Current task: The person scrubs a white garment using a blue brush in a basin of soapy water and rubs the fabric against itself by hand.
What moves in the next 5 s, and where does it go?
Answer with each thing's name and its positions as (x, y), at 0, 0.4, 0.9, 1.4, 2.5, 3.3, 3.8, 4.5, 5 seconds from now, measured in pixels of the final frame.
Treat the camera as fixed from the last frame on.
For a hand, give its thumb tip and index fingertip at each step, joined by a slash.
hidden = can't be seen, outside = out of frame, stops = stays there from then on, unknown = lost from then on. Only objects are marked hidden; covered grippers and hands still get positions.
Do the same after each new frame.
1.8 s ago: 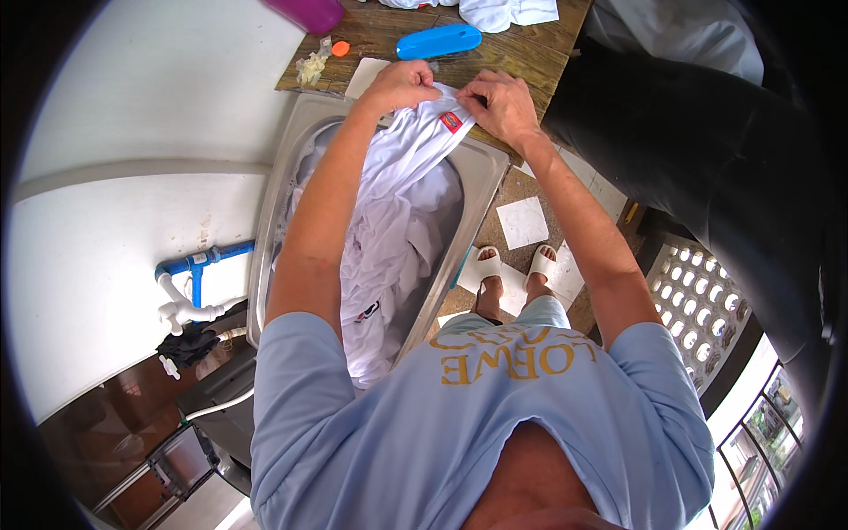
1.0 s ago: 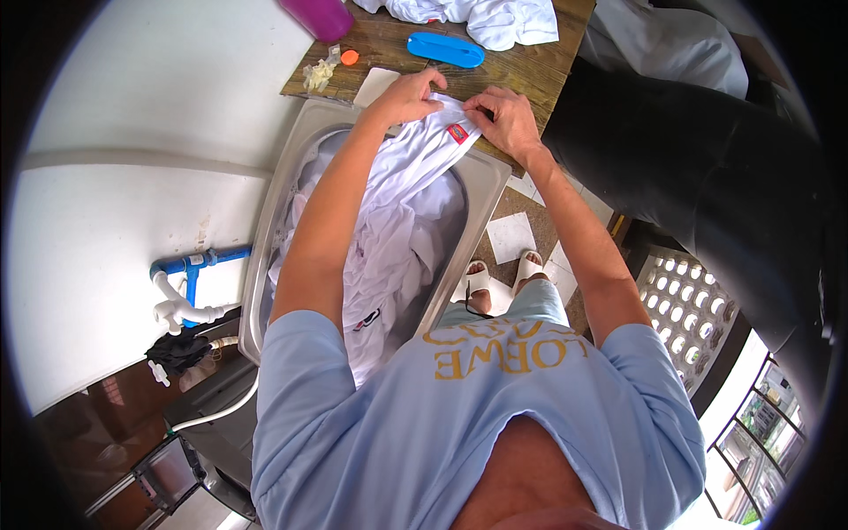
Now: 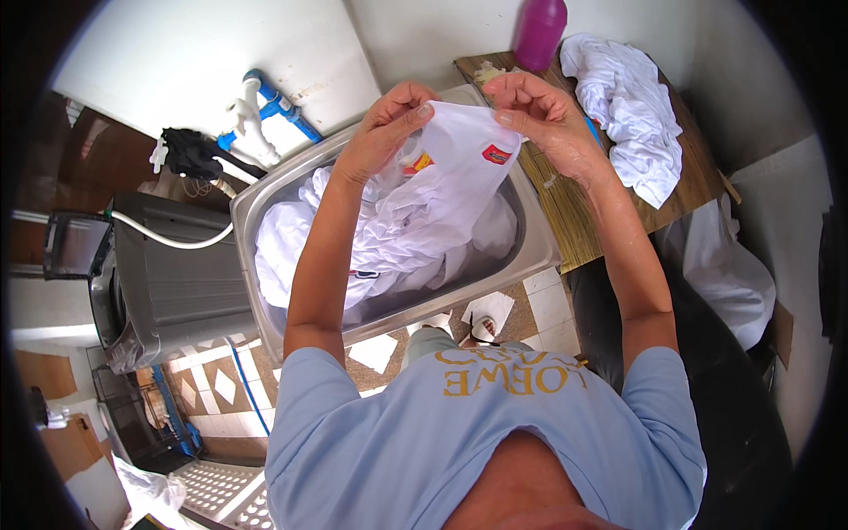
left hand: (432, 108)/(433, 109) (415, 93)/(415, 102) (432, 157)/(425, 155) (432, 157)/(424, 152) (452, 136)/(449, 141) (474, 149)/(470, 153) (426, 126)/(421, 143) (463, 149)/(456, 157) (431, 122)/(421, 146)
right hand: (499, 115)/(486, 94) (495, 124)/(489, 128) (465, 156)/(471, 153) (458, 171)/(464, 170) (463, 130)/(444, 133) (472, 142)/(458, 142) (464, 136)/(452, 147) (465, 141)/(444, 147) (481, 127)/(473, 143)

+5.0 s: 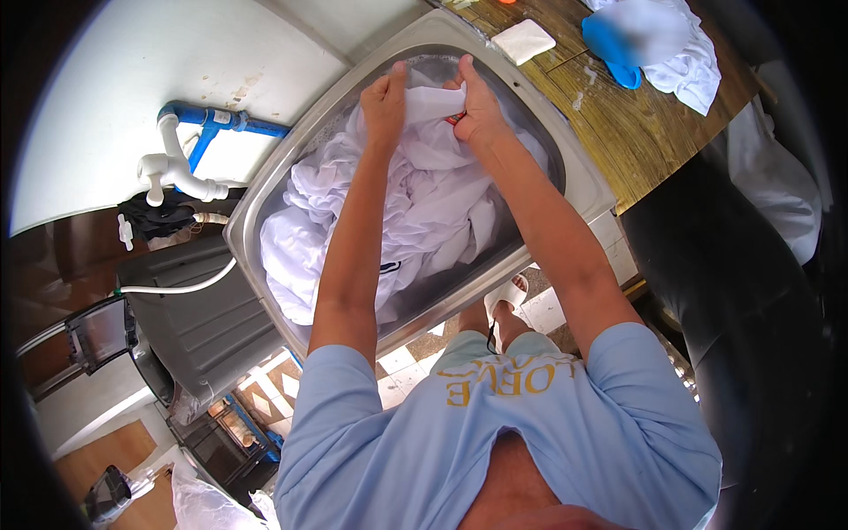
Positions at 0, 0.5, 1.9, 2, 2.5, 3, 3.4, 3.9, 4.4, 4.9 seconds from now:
white shirt with red patch: (411, 185) (387, 197) (399, 181) (405, 190) (414, 187) (418, 192) (408, 184) (411, 197) (393, 189) (394, 188)
left hand: (404, 67)/(403, 98) (463, 97)/(464, 100) (480, 97)/(471, 105) (469, 94)/(455, 106) (397, 66)/(410, 93) (449, 75)/(449, 79) (464, 73)/(458, 81) (431, 77)/(424, 93) (353, 73)/(370, 79) (360, 64)/(372, 76)
right hand: (467, 54)/(464, 76) (481, 71)/(467, 90) (469, 67)/(459, 85) (457, 69)/(450, 90) (465, 60)/(456, 82) (459, 67)/(438, 79) (466, 59)/(447, 76) (455, 65)/(440, 91) (453, 79)/(443, 78) (471, 54)/(461, 54)

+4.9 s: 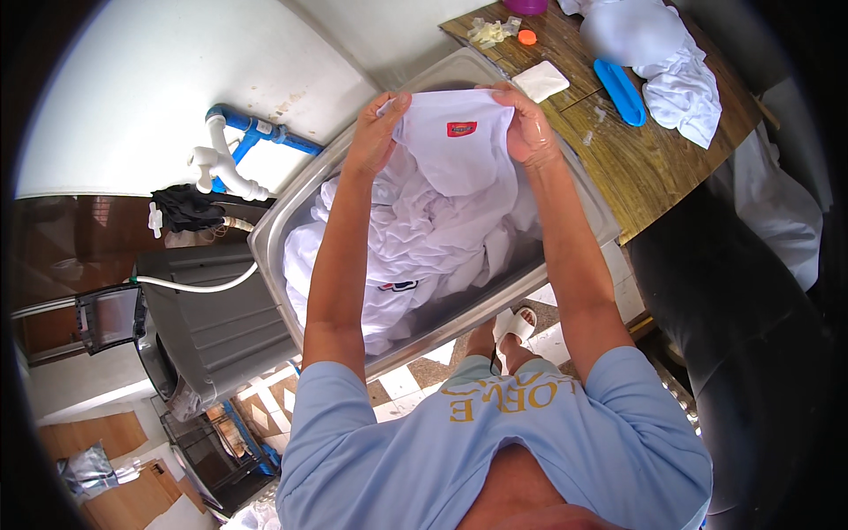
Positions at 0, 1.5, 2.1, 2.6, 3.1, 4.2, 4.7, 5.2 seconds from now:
white shirt with red patch: (421, 209) (429, 214) (430, 214) (432, 226) (425, 216) (424, 189) (443, 176) (435, 209)
left hand: (400, 93)/(410, 104) (452, 115)/(442, 125) (441, 107)/(446, 118) (474, 102)/(466, 112) (452, 109)/(453, 123) (499, 87)/(502, 75) (534, 104)/(528, 94) (448, 107)/(457, 99)
right hand: (498, 91)/(490, 91) (473, 122)/(484, 117) (487, 107)/(488, 113) (474, 107)/(462, 107) (500, 88)/(488, 110) (536, 128)/(505, 118) (527, 133)/(506, 121) (510, 92)/(481, 104)

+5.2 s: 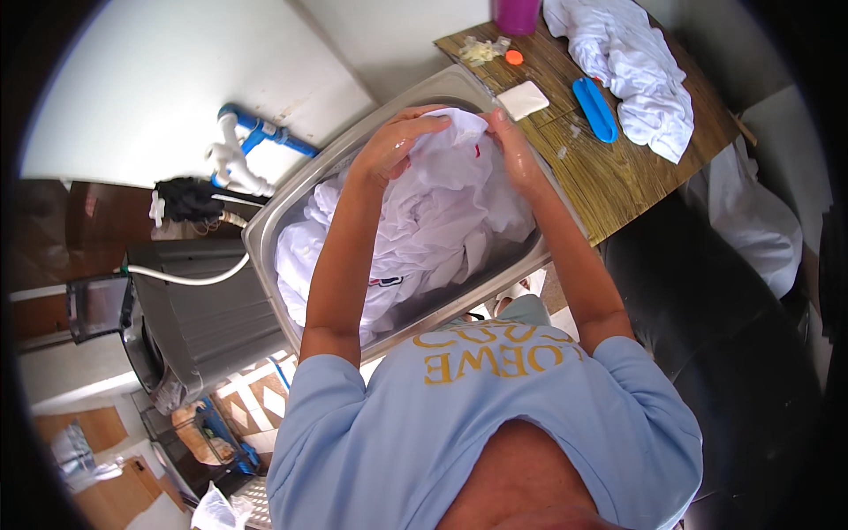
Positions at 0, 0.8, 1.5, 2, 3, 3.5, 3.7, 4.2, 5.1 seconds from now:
left hand: (439, 122)/(447, 115) (469, 121)/(458, 129) (455, 111)/(455, 121) (493, 118)/(492, 123) (495, 118)/(493, 127) (426, 103)/(437, 122) (416, 106)/(427, 119) (383, 79)/(393, 96) (379, 77)/(387, 95)
right hand: (494, 111)/(468, 119) (480, 119)/(453, 129) (473, 114)/(453, 124) (479, 121)/(471, 135) (490, 108)/(478, 121) (471, 69)/(469, 99) (449, 64)/(453, 90) (404, 94)/(415, 100) (425, 71)/(432, 81)

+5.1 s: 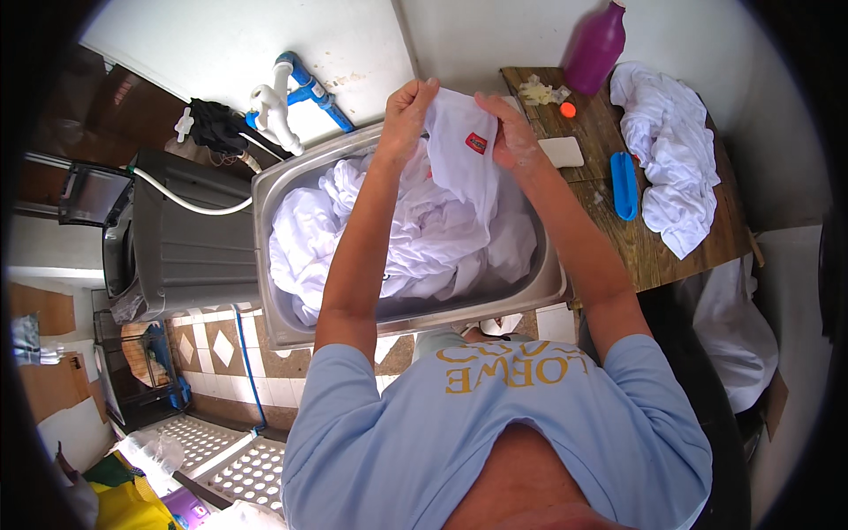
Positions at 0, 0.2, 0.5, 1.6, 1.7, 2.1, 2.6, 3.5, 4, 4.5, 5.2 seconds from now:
white shirt with red patch: (427, 219) (415, 222) (416, 218) (426, 211) (425, 223) (435, 225) (440, 218) (415, 218) (440, 227) (446, 220) (422, 226)
left hand: (436, 83)/(436, 102) (485, 104)/(481, 118) (476, 107)/(471, 117) (516, 137)/(509, 142) (496, 126)/(490, 133) (483, 126)/(479, 138) (487, 117)/(469, 141) (531, 180)/(530, 174) (504, 136)/(493, 149) (481, 138)/(489, 144) (448, 153)/(461, 159)
right hand: (479, 93)/(482, 104) (486, 94)/(478, 109) (485, 100)/(454, 104) (523, 131)/(500, 136) (511, 133)/(489, 140) (500, 128)/(480, 141) (536, 122)/(526, 143) (509, 136)/(492, 146) (518, 141)/(499, 149) (518, 156)/(506, 170) (620, 180)/(644, 169)

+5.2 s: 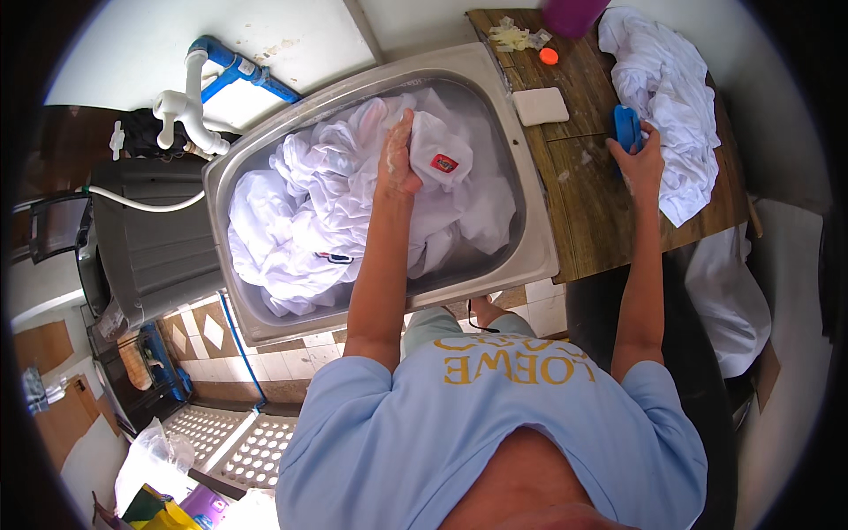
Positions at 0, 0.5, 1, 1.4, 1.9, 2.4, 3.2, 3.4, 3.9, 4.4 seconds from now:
blue scrub brush: (627, 130) (419, 145) (402, 125) (394, 129) (407, 126) (413, 139) (418, 131) (432, 178) (455, 149) (544, 104)
left hand: (406, 113)/(422, 118) (403, 128)/(416, 119) (403, 124)/(414, 112) (399, 126)/(411, 121) (408, 126)/(419, 116) (413, 129)/(424, 120) (417, 122)/(427, 116) (409, 130)/(419, 127) (399, 115)/(419, 113) (402, 113)/(428, 102)
right hand: (610, 137)/(637, 125) (402, 134)/(428, 120) (393, 111)/(419, 104) (388, 112)/(415, 106) (401, 109)/(428, 106) (407, 121)/(434, 119) (407, 111)/(438, 112) (422, 164)/(449, 159) (447, 129)/(471, 132) (535, 84)/(555, 92)

